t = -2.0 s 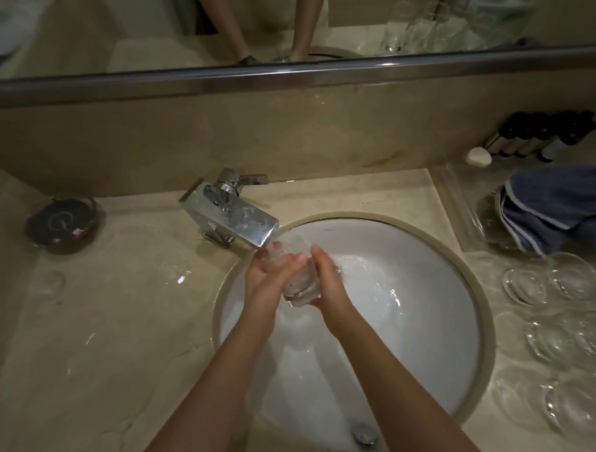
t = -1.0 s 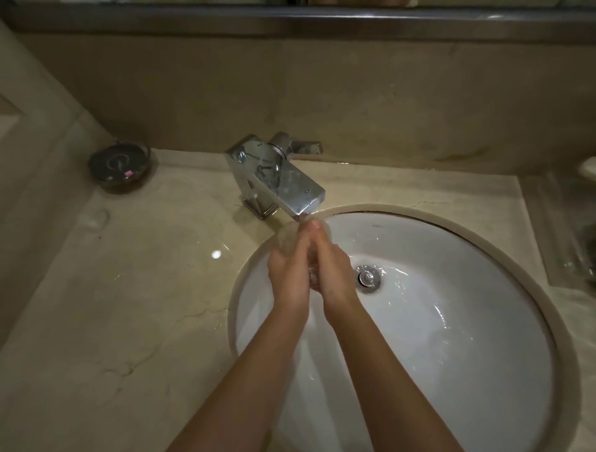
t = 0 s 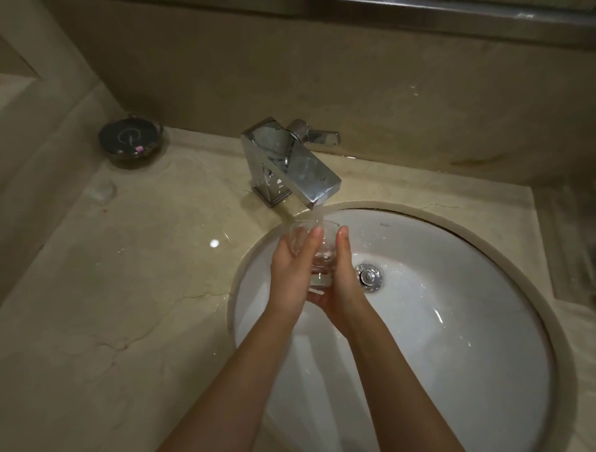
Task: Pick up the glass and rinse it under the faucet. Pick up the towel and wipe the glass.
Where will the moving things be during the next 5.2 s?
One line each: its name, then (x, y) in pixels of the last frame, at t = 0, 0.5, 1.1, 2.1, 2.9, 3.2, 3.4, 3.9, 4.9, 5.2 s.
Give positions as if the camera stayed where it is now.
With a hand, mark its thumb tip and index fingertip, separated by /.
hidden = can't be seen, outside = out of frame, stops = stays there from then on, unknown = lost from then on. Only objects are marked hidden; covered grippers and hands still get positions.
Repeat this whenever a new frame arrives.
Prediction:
clear drinking glass: (317, 252) (316, 266) (310, 277) (515, 415) outside outside outside outside outside outside
left hand: (327, 227)/(319, 229) (336, 251)/(315, 242) (323, 253)/(305, 247) outside/(512, 357) outside outside outside outside outside outside
right hand: (334, 225)/(304, 243) (357, 136)/(356, 137) (343, 169)/(341, 156) (584, 375)/(517, 350) outside outside outside outside outside unknown

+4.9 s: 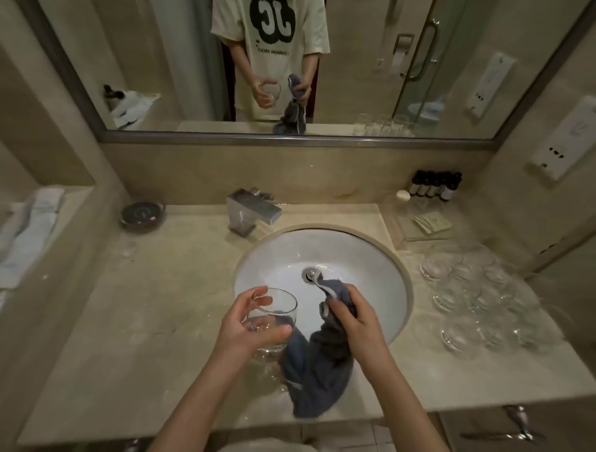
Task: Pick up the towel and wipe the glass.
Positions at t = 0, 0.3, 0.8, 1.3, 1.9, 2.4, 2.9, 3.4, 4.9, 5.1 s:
clear drinking glass: (271, 322) (286, 311) (284, 314) (297, 304) (303, 289) (309, 270) (307, 260) (308, 244) (262, 240) (273, 247)
blue towel with white trim: (321, 352) (327, 307) (309, 299) (329, 301) (331, 320) (321, 328) (311, 324) (313, 325) (336, 307) (331, 282)
left hand: (291, 337)/(271, 290) (306, 339)/(292, 280) (309, 323)/(301, 282) (307, 295)/(310, 281) (289, 257)/(305, 284) (301, 241)/(297, 245) (311, 227)/(304, 233) (324, 229)/(318, 234) (251, 216)/(276, 223) (268, 213)/(285, 225)
right hand: (330, 301)/(325, 298) (321, 286)/(321, 258) (304, 296)/(286, 269) (301, 328)/(299, 267) (300, 321)/(314, 312) (296, 294)/(294, 300) (291, 286)/(300, 303) (297, 267)/(297, 286) (368, 240)/(328, 247) (352, 231)/(326, 247)

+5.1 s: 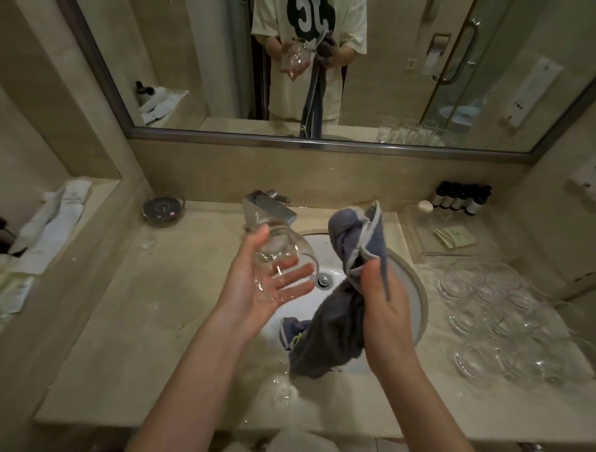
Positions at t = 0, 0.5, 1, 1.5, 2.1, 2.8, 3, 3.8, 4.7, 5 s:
clear drinking glass: (282, 259) (310, 279) (316, 274) (325, 276) (318, 277) (304, 267) (299, 268) (280, 261) (180, 260) (182, 258)
blue towel with white trim: (340, 298) (321, 305) (325, 305) (328, 309) (321, 312) (306, 309) (302, 312) (289, 311) (252, 300) (250, 295)
left hand: (279, 225)/(297, 236) (320, 270)/(316, 241) (331, 256)/(327, 251) (333, 261)/(333, 258) (327, 278)/(312, 253) (296, 266)/(296, 261) (302, 266)/(286, 244) (279, 264)/(259, 251) (193, 265)/(175, 241) (196, 261)/(178, 240)
right hand: (363, 254)/(336, 265) (341, 246)/(303, 249) (354, 246)/(321, 242) (361, 251)/(327, 246) (360, 250)/(316, 253) (346, 249)/(302, 253) (336, 248)/(299, 249) (323, 249)/(283, 253) (256, 253)/(251, 251) (254, 251)/(248, 251)

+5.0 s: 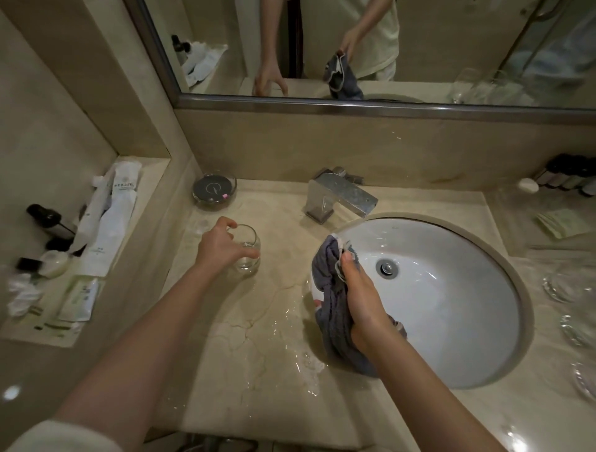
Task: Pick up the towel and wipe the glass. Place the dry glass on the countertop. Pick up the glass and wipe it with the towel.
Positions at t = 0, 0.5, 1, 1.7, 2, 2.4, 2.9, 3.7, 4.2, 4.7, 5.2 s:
clear drinking glass: (564, 284) (564, 284) (564, 284) (564, 284) (571, 276) (564, 264) (517, 256) (500, 280) (555, 294) (586, 319) outside
blue towel with white trim: (337, 303) (344, 303) (496, 337) outside outside outside outside (569, 321) (592, 347) outside outside
left hand: (262, 255)/(238, 229) (271, 249)/(248, 218) (472, 256)/(463, 238) (578, 274)/(587, 244) (580, 275)/(594, 259) (582, 280)/(582, 248) (585, 269)/(524, 217) (575, 240)/(509, 245) outside/(568, 254) outside/(589, 287) outside
right hand: (342, 252)/(329, 249) (353, 251)/(341, 248) (593, 287)/(545, 261) outside outside outside outside (569, 265)/(584, 249) outside/(588, 236) outside outside

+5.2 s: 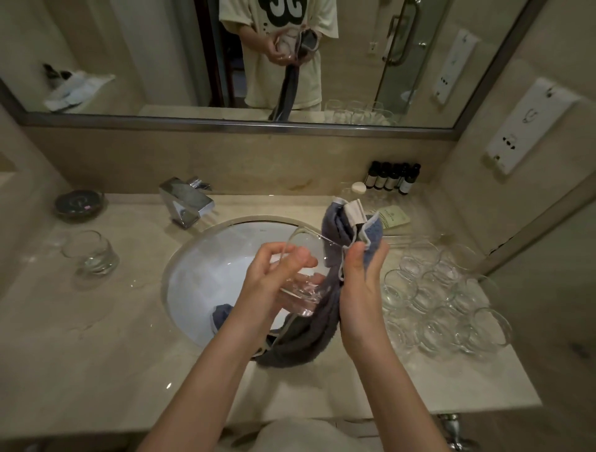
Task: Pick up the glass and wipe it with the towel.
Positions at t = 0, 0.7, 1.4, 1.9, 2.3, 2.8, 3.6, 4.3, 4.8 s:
clear drinking glass: (307, 272) (296, 275) (312, 240) (299, 226) (244, 226) (89, 210) outside outside outside
blue towel with white trim: (321, 308) (302, 333) (302, 331) (298, 319) (282, 317) (224, 309) (55, 320) (33, 330) (34, 348)
left hand: (308, 252)/(303, 249) (320, 243)/(313, 253) (303, 208)/(306, 207) (313, 210)/(307, 207) (281, 232)/(293, 229) (194, 200)/(226, 197) (16, 243)/(94, 236) (16, 237)/(59, 247) (10, 261)/(67, 268)
right hand: (360, 242)/(370, 218) (283, 310)/(292, 300) (298, 270)/(288, 273) (302, 243)/(281, 257) (295, 235)/(247, 252) (222, 232)/(185, 257) (64, 235)/(6, 241) outside (14, 284)/(11, 294)

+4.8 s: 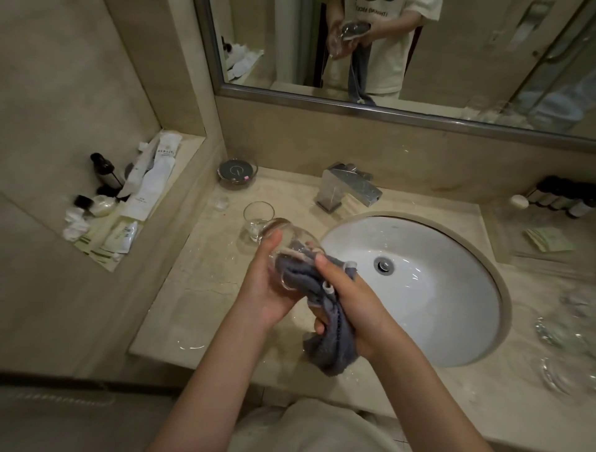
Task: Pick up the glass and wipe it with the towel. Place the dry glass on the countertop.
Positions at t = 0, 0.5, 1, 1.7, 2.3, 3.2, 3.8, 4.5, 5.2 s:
clear drinking glass: (293, 252) (261, 260) (246, 240) (244, 237) (247, 236) hidden hidden (265, 251) (265, 251)
clear drinking glass: (562, 376) (562, 376) (562, 376) (562, 376) (562, 376) (562, 376) (567, 373) (515, 292) (480, 257)
blue towel with white trim: (326, 317) (318, 332) (308, 326) (309, 325) (312, 324) (512, 388) (556, 401) (546, 338) (511, 293)
left hand: (288, 231)/(315, 244) (279, 260)/(250, 246) (264, 250)/(242, 228) (265, 250)/(244, 227) (274, 239)/(250, 219) (562, 363)/(546, 334) outside/(579, 347) (558, 301)/(531, 260) (535, 254)/(488, 227)
right hand: (313, 256)/(292, 262) (283, 271)/(284, 289) (258, 262)/(260, 273) (260, 259)/(263, 270) (283, 255)/(281, 268) outside outside (590, 298)/(589, 283) (518, 259)/(469, 263)

